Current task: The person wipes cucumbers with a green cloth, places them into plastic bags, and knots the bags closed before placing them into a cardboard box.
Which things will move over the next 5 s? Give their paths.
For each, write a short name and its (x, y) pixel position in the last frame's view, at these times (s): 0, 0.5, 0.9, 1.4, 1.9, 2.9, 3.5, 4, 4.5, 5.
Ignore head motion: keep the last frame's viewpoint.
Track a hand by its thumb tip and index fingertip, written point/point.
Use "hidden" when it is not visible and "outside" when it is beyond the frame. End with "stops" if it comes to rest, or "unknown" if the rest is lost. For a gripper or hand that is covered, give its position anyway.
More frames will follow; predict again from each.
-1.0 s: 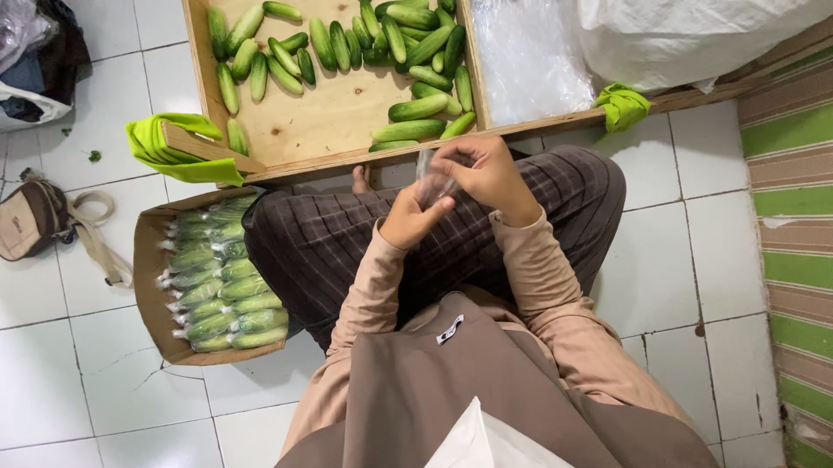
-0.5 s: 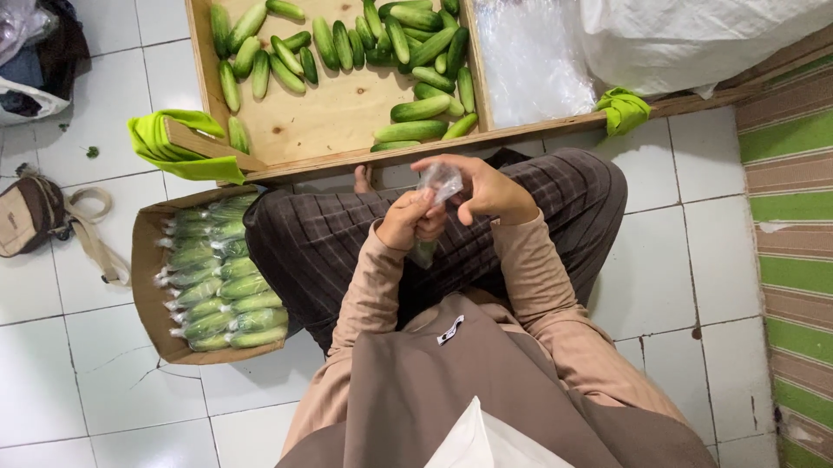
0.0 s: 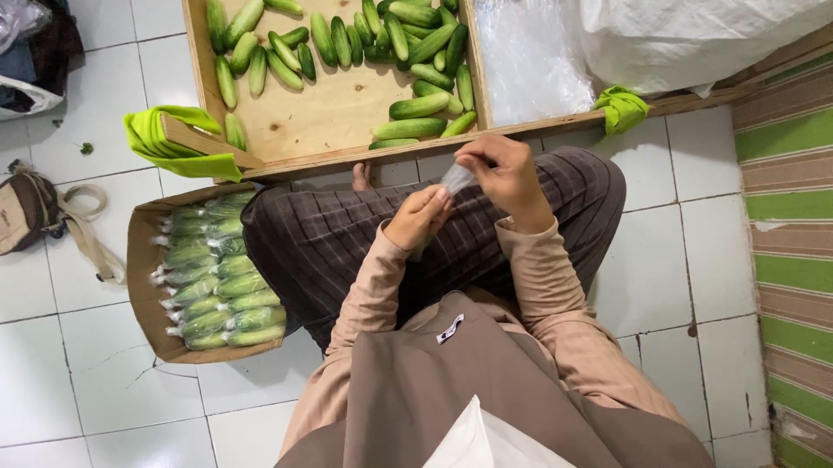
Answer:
cucumber in clear plastic bag: (431, 214) (437, 221) (431, 213) (475, 205) (454, 171) (430, 147) (445, 183) (438, 181) (431, 191) (409, 203)
left hand: (445, 188)/(455, 201) (449, 220)/(446, 228) (439, 222)/(433, 216) (480, 178)/(468, 168) (439, 122)/(431, 124) (424, 140)/(419, 141) (442, 169)/(439, 167) (439, 176)/(435, 171) (434, 181)/(436, 174) (413, 178)/(412, 171)
right hand: (452, 157)/(452, 158) (460, 216)/(462, 210) (472, 219)/(462, 213) (443, 166)/(433, 161) (442, 166)/(430, 162) (425, 154)/(426, 147) (445, 162)/(447, 164) (446, 174)/(442, 176) (438, 177)/(441, 175) (415, 186)/(415, 186)

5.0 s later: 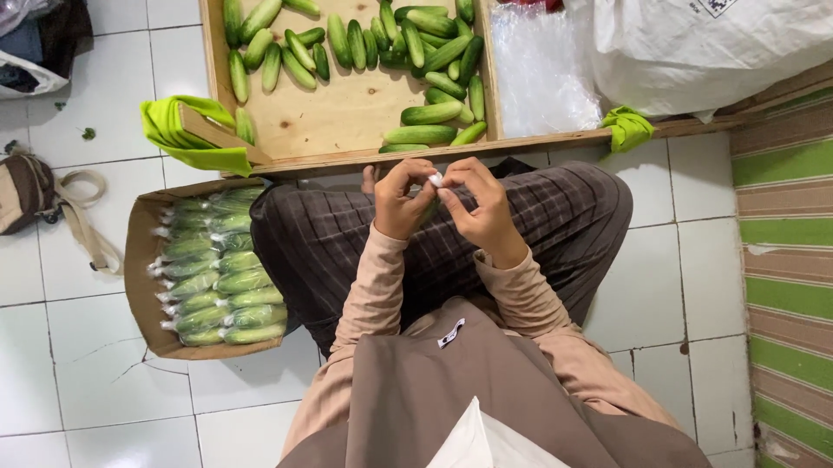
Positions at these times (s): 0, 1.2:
cucumber in clear plastic bag: (431, 202) (369, 222)
left hand: (434, 177)/(434, 171) (372, 191)/(375, 174)
right hand: (441, 184)/(441, 184) (363, 162)/(365, 175)

